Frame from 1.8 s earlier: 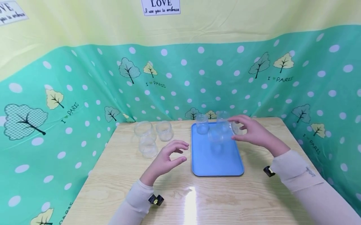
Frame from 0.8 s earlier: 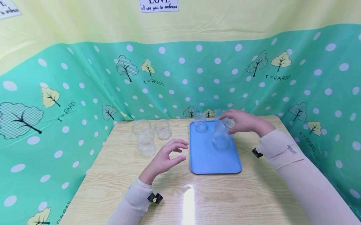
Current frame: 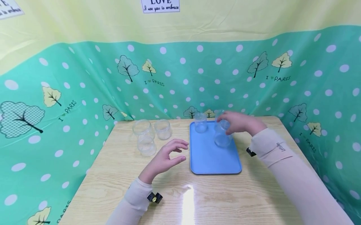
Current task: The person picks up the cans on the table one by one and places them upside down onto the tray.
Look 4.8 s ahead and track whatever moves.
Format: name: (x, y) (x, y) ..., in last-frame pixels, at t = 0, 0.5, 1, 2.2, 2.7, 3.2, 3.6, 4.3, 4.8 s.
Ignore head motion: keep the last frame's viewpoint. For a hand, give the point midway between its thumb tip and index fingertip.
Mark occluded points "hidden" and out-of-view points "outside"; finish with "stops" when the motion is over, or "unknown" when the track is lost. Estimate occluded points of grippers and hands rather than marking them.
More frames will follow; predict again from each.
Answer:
right hand: (220, 128) (220, 129) (219, 129) (217, 129) (218, 128) (217, 127) (220, 128) (222, 133) (224, 138)

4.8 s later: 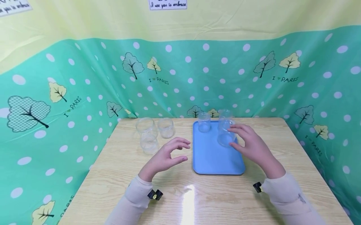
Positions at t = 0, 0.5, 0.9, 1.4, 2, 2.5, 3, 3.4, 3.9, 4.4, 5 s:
left hand: (186, 155) (189, 157) (189, 157) (190, 158) (181, 153) (179, 148) (171, 148) (161, 145) (156, 144) stops

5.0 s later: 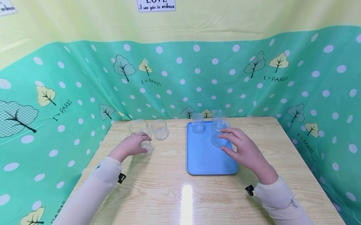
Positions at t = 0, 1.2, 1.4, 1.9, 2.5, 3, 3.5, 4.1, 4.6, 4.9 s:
clear plastic jar: (144, 144) (144, 146) (144, 146) (144, 146) (145, 147) (148, 145) (150, 143) (153, 140) (156, 138) (157, 138)
left hand: (146, 146) (144, 150) (144, 150) (145, 150) (144, 151) (146, 148) (149, 146) (152, 143) (154, 140) (155, 141)

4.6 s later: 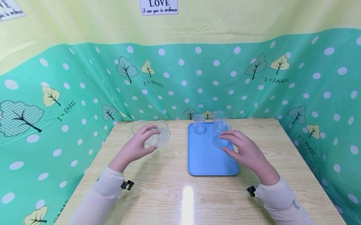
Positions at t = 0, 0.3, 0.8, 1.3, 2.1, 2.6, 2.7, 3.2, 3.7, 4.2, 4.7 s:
clear plastic jar: (158, 138) (160, 138) (166, 139) (172, 141) (176, 145) (180, 146) (180, 145) (183, 147) (188, 150) (190, 152) (192, 154)
left hand: (156, 141) (157, 141) (162, 143) (165, 146) (168, 149) (172, 151) (173, 151) (175, 152) (179, 156) (181, 158) (183, 161)
right hand: (221, 145) (220, 145) (219, 145) (218, 145) (218, 145) (217, 145) (217, 145) (213, 147) (206, 152) (202, 156) (200, 157)

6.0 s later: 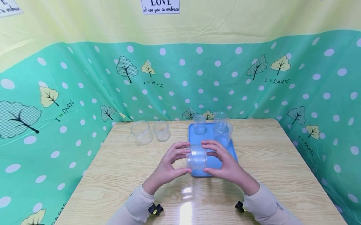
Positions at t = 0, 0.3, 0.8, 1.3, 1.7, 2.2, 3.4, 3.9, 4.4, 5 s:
clear plastic jar: (197, 157) (197, 157) (198, 155) (198, 151) (198, 146) (202, 135) (196, 129) (196, 130) (196, 132) (198, 134)
left hand: (188, 163) (188, 163) (184, 159) (182, 152) (179, 148) (178, 147) (177, 148) (178, 149) (177, 149) (175, 148)
right hand: (201, 160) (202, 159) (204, 157) (204, 155) (204, 149) (206, 137) (194, 128) (192, 129) (191, 131) (193, 133)

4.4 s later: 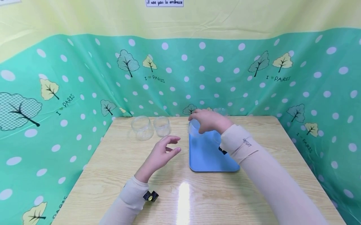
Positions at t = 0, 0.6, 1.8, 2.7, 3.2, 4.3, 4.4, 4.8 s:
clear plastic jar: (198, 128) (200, 131) (200, 136) stops
right hand: (193, 127) (194, 129) (195, 135) stops

